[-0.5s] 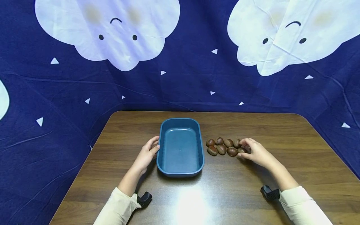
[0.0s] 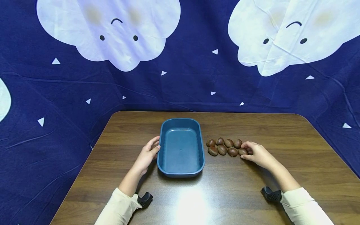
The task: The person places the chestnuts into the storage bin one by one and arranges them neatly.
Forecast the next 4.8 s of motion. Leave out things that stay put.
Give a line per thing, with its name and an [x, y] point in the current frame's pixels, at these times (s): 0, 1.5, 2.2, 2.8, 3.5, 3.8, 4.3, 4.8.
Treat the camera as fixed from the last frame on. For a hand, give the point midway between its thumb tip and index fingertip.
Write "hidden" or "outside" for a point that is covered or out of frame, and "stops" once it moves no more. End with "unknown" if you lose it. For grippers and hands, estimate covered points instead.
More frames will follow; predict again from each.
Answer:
brown chestnut: [243, 152] [198, 140] [174, 155] [173, 163] stops
right hand: [242, 152] [196, 142] [173, 157] [172, 165] [169, 154] [174, 145] [204, 136] [228, 141]

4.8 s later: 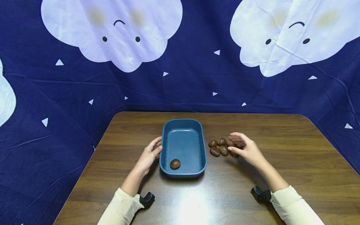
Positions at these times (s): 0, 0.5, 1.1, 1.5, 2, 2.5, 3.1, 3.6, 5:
brown chestnut: [235, 153] [235, 153] [235, 152] [235, 152] [233, 146] [218, 135] [193, 135] [178, 144] [174, 151]
right hand: [230, 142] [234, 149] [234, 152] [233, 152] [231, 145] [217, 136] [191, 136] [176, 145] [172, 152]

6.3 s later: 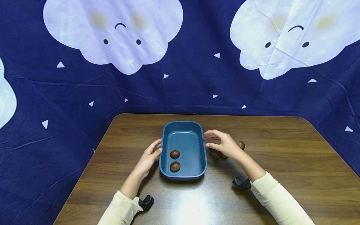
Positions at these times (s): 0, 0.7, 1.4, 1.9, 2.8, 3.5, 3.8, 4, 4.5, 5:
brown chestnut: [224, 155] [224, 155] [224, 153] [222, 150] [204, 138] [181, 138] [177, 140] [176, 142] [175, 144] [175, 147]
right hand: [206, 140] [222, 148] [223, 153] [222, 150] [203, 138] [179, 139] [175, 141] [174, 142] [173, 144] [173, 148]

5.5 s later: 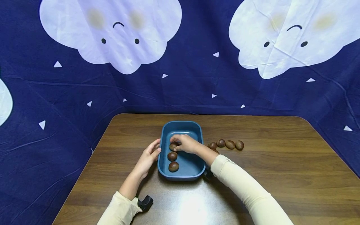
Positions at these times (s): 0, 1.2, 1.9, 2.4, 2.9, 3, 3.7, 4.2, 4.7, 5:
brown chestnut: [214, 154] [214, 154] [214, 154] [214, 154] [214, 154] [214, 153] [212, 145] [201, 136] [187, 133] [182, 133]
right hand: [172, 146] [198, 136] [211, 147] [213, 152] [213, 153] [214, 153] [211, 145] [199, 136] [185, 134] [179, 133]

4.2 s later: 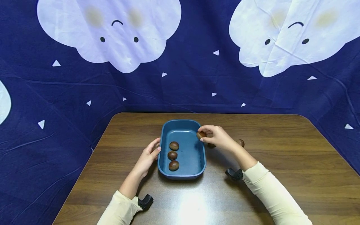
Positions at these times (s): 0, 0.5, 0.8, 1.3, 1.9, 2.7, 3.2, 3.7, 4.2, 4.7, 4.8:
brown chestnut: [201, 135] [187, 132] [182, 132] [177, 133] [176, 137] stops
right hand: [200, 136] [185, 133] [179, 133] [174, 134] [173, 137] [173, 135] [182, 127] [205, 126] [225, 132] [238, 140] [239, 141]

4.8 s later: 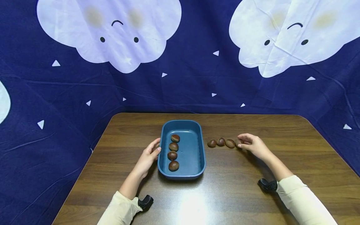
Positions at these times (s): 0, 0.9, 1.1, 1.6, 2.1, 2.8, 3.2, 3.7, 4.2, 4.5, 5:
brown chestnut: [239, 143] [240, 139] [238, 135] [217, 132] [193, 140] [182, 161] [185, 163] stops
right hand: [239, 141] [240, 138] [238, 134] [218, 132] [193, 140] [181, 162] [185, 165] [181, 162] [181, 149] [190, 142] [217, 139]

